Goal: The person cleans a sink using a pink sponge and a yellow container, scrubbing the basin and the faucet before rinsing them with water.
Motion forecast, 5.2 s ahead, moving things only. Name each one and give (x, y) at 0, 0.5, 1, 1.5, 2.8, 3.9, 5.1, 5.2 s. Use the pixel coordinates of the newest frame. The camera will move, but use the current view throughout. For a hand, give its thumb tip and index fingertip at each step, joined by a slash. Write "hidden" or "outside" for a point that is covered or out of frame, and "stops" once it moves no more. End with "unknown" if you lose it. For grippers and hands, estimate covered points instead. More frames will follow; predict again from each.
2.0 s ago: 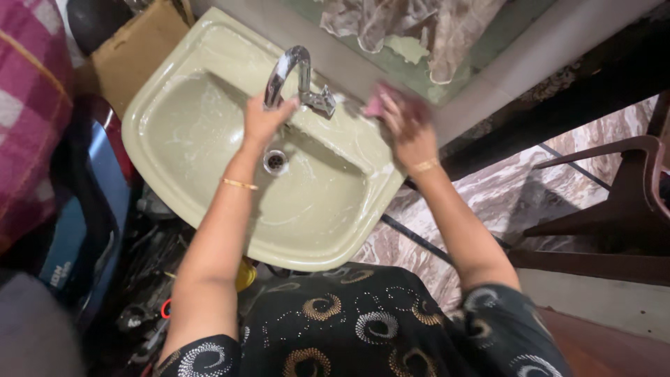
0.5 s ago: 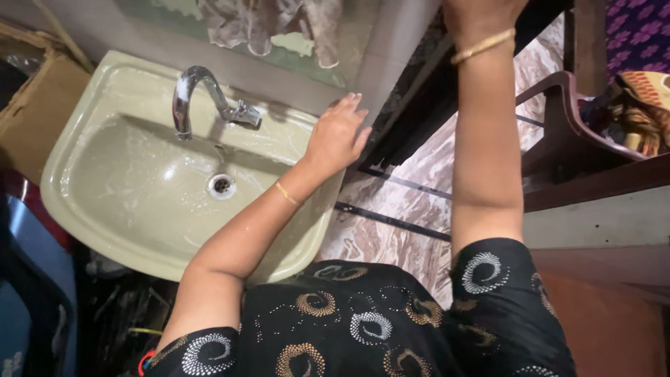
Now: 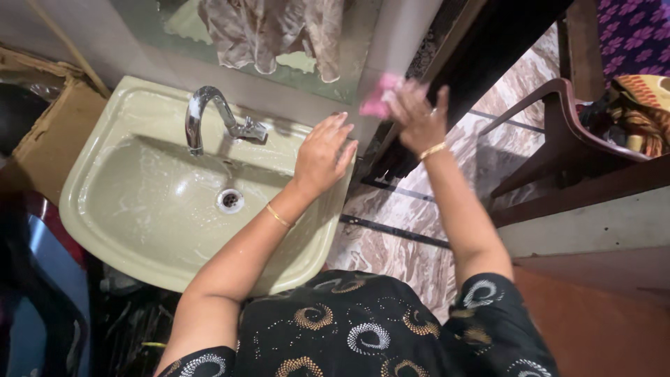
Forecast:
pink sponge: (381, 96) outside (326, 144) (280, 157) (157, 138) (215, 173) (88, 155) (107, 111)
left hand: (354, 145)/(351, 126) (346, 131)/(346, 116) (253, 159)/(252, 152) (199, 171)/(199, 164) (192, 207)/(169, 200) (160, 209)/(113, 212) (169, 203)/(113, 209) (167, 202)/(113, 210)
right hand: (410, 108)/(395, 84) outside (327, 158)/(323, 142) (291, 172)/(277, 155) (179, 147)/(160, 140) (225, 186)/(209, 171) (109, 164)/(93, 148) (120, 130)/(111, 112)

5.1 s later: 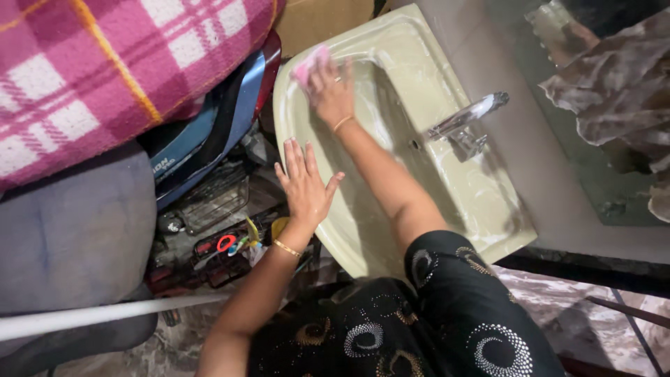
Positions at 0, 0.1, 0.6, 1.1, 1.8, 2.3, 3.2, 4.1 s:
pink sponge: (311, 66) (357, 47) (280, 81) (278, 119) (346, 238) (357, 200) (414, 281) hidden
left hand: (343, 174)/(306, 141) (343, 172)/(305, 141) (337, 170)/(297, 136) (305, 190)/(281, 159) (319, 179)/(315, 168) (396, 232)/(398, 225) (429, 305)/(427, 283) (395, 248)/(387, 238)
right hand: (316, 86)/(319, 64) (350, 69)/(356, 49) (278, 107)/(276, 80) (281, 161)/(277, 145) (351, 274)/(346, 259) (350, 238)/(350, 221) (438, 276)/(438, 273) (431, 265)/(433, 266)

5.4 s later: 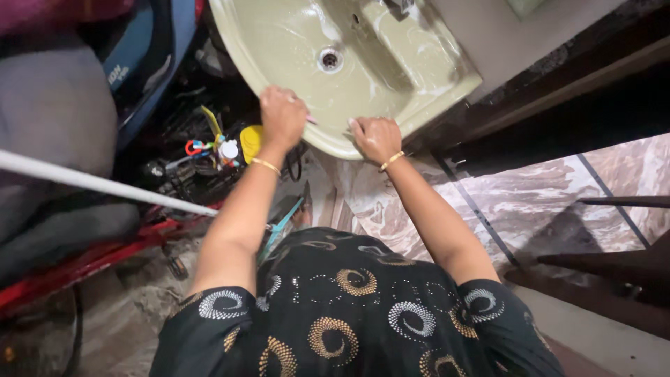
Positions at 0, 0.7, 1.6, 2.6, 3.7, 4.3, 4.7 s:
pink sponge: (308, 118) (265, 81) (381, 143) (442, 121) (375, 133) (383, 138) (351, 124)
left hand: (303, 110)/(301, 112) (255, 143)/(235, 131) (358, 133)/(345, 129) (364, 151)/(372, 132) (280, 117)/(292, 104) (347, 143)/(341, 137) (278, 37)/(262, 24)
right hand: (352, 124)/(357, 129) (256, 92)/(241, 70) (375, 145)/(369, 129) (413, 120)/(432, 113) (379, 137)/(380, 121) (390, 138)/(391, 126) (284, 91)/(277, 66)

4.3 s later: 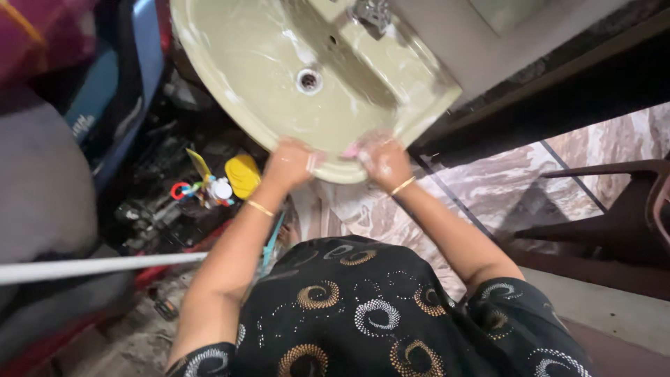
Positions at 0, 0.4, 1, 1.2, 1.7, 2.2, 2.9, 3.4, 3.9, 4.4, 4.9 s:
pink sponge: (353, 153) (320, 140) (276, 123) (175, 23) (257, 73) outside outside (146, 24) outside (245, 19) (255, 47)
left hand: (317, 160)/(310, 155) (237, 57)/(219, 43) (248, 59)/(221, 36) (235, 54)/(193, 14) (251, 60)/(209, 21) (237, 50)/(186, 5) (236, 59)/(186, 27) (229, 52)/(172, 14) (231, 51)/(178, 12) (235, 53)/(180, 14) (234, 51)/(171, 11)
right hand: (359, 153)/(360, 140) (250, 108)/(240, 83) (278, 131)/(266, 111) (191, 46)/(178, 14) (260, 90)/(254, 59) outside outside (162, 38)/outside (206, 20)/outside (243, 27)/(236, 1) (253, 61)/(241, 31)

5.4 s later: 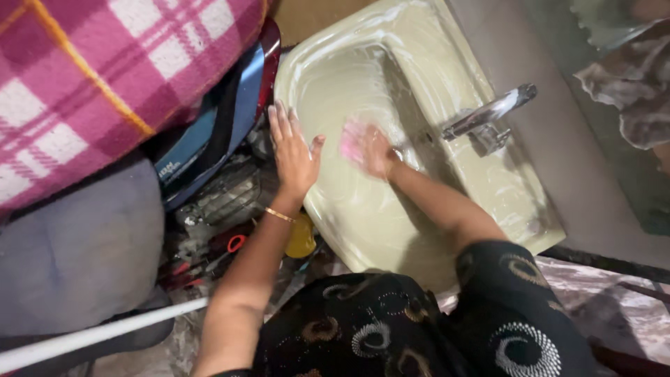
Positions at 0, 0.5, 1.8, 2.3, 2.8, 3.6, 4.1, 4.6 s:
pink sponge: (351, 146) (337, 206) (364, 118) (366, 118) (374, 131) (390, 204) (360, 134) (314, 104)
left hand: (325, 135)/(287, 106) (266, 154)/(259, 120) (357, 170)/(333, 123) (360, 170)/(342, 134) (362, 169)/(340, 121) (363, 175)/(339, 133) (327, 171)/(314, 127) (320, 177)/(310, 134)
right hand: (348, 152)/(344, 128) (334, 213)/(322, 189) (355, 130)/(359, 102) (356, 131)/(357, 104) (369, 144)/(367, 124) (381, 220)/(388, 190) (356, 144)/(362, 119) (310, 133)/(316, 102)

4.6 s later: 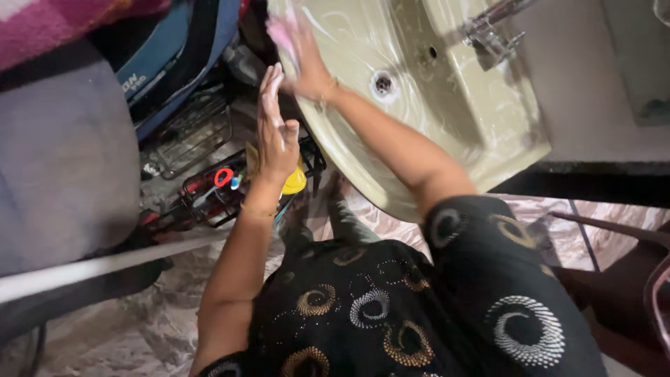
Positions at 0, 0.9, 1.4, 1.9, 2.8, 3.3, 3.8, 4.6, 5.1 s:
pink sponge: (281, 35) hidden hidden hidden (299, 135) (408, 215) (357, 171) (399, 178) (500, 138)
left hand: (291, 123)/(277, 70) (241, 143)/(227, 103) (245, 145)/(238, 107) (247, 143)/(237, 111) (302, 85)/(307, 79) (384, 193)/(394, 182) (345, 185)/(352, 160) (383, 196)/(389, 183) (358, 199)/(363, 173)
right hand: (278, 71)/(283, 33) (299, 119)/(291, 100) (377, 199)/(358, 188) outside (307, 159)/(323, 123) (412, 223)/(412, 205) (369, 189)/(372, 171) (405, 196)/(408, 181) (495, 159)/(498, 145)

